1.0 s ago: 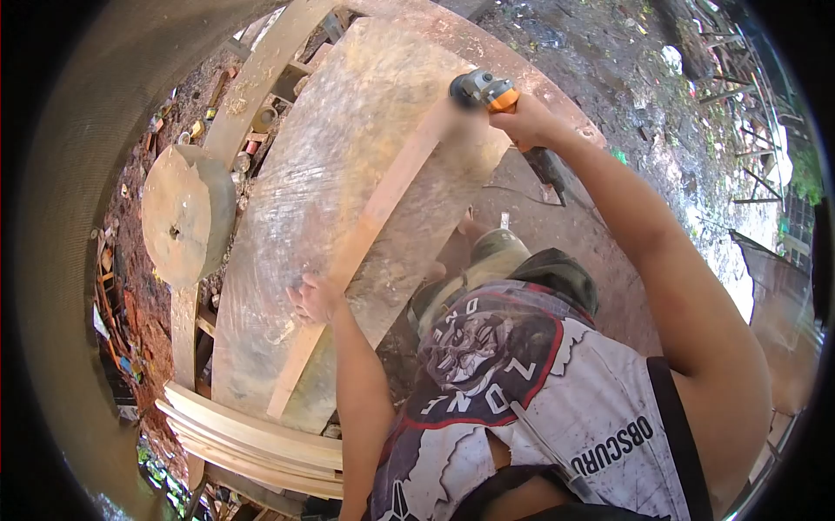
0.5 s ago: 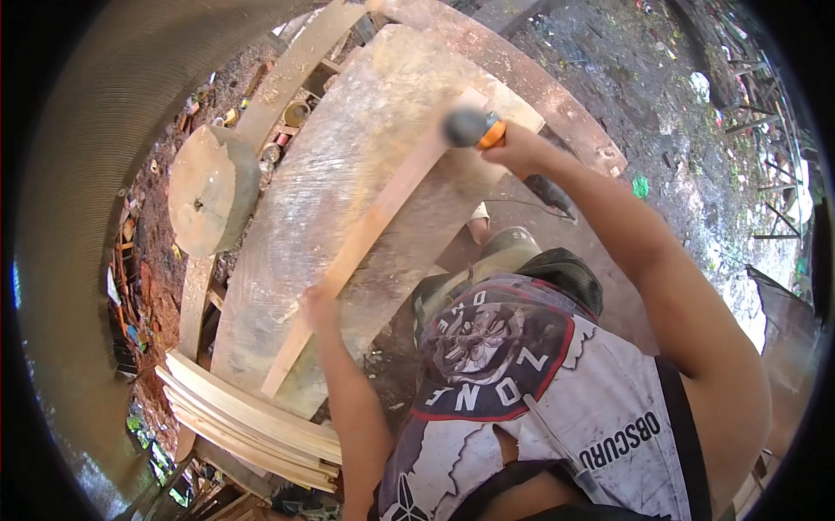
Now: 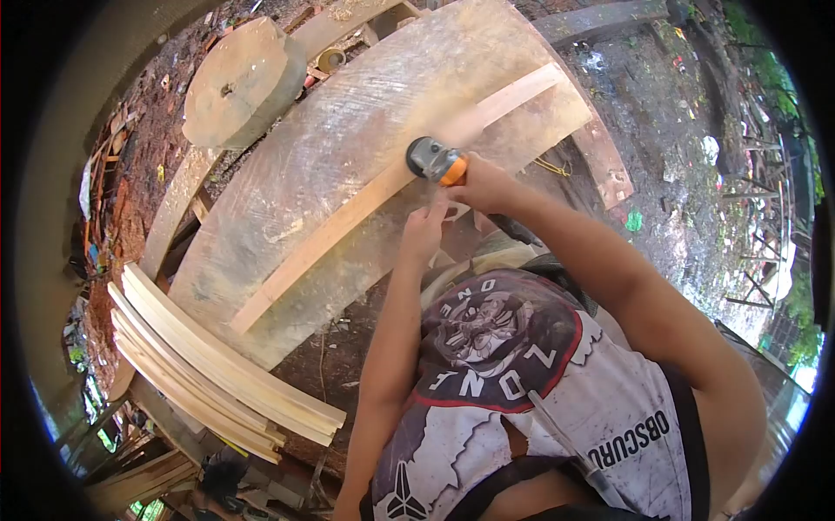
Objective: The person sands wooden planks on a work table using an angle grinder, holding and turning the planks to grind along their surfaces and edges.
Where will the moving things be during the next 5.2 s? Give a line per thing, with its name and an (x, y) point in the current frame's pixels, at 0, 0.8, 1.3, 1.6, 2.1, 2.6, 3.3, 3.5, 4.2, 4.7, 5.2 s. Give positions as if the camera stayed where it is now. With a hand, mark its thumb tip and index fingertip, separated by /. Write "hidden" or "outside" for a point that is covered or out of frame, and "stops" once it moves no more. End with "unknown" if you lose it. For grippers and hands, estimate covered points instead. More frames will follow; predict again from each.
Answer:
orange and black corded angle grinder: (450, 169) (492, 150) (578, 101) (581, 92) (445, 180) (356, 238) (480, 137) (521, 112) (487, 140) (450, 184) (402, 218)
left hand: (446, 196)/(444, 205) (481, 147)/(490, 165) (578, 98)/(575, 117) (587, 85)/(583, 101) (431, 176)/(454, 181) (334, 238)/(366, 229) (464, 125)/(488, 136) (511, 98)/(528, 112) (532, 196)/(518, 204) (497, 263)/(487, 259) (460, 297)/(441, 289)
right hand: (450, 190)/(456, 177) (491, 159)/(485, 154) (582, 104)/(572, 109) (581, 97)/(569, 101) (444, 196)/(443, 186) (357, 257)/(364, 237) (476, 150)/(474, 150) (518, 123)/(514, 124) (484, 151)/(479, 146) (449, 179)/(437, 166) (385, 200)/(386, 198)

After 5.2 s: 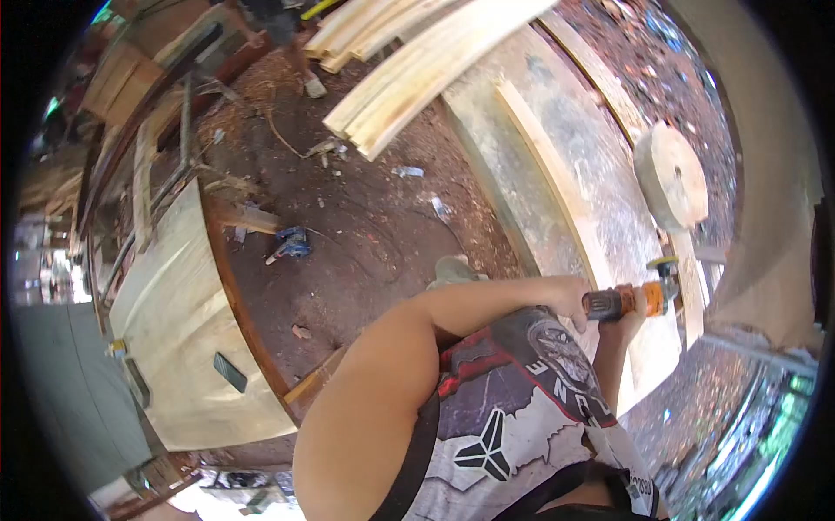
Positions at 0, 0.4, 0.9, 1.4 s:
orange and black corded angle grinder: (635, 300) (632, 305) (648, 314) (668, 316)
left hand: (578, 329)/(572, 312) (489, 297)/(479, 286) (360, 318)/(356, 314) (309, 276)/(314, 284)
right hand: (636, 288)/(633, 288) (642, 294)/(634, 293) (662, 310)/(654, 308) (682, 321)/(680, 304)

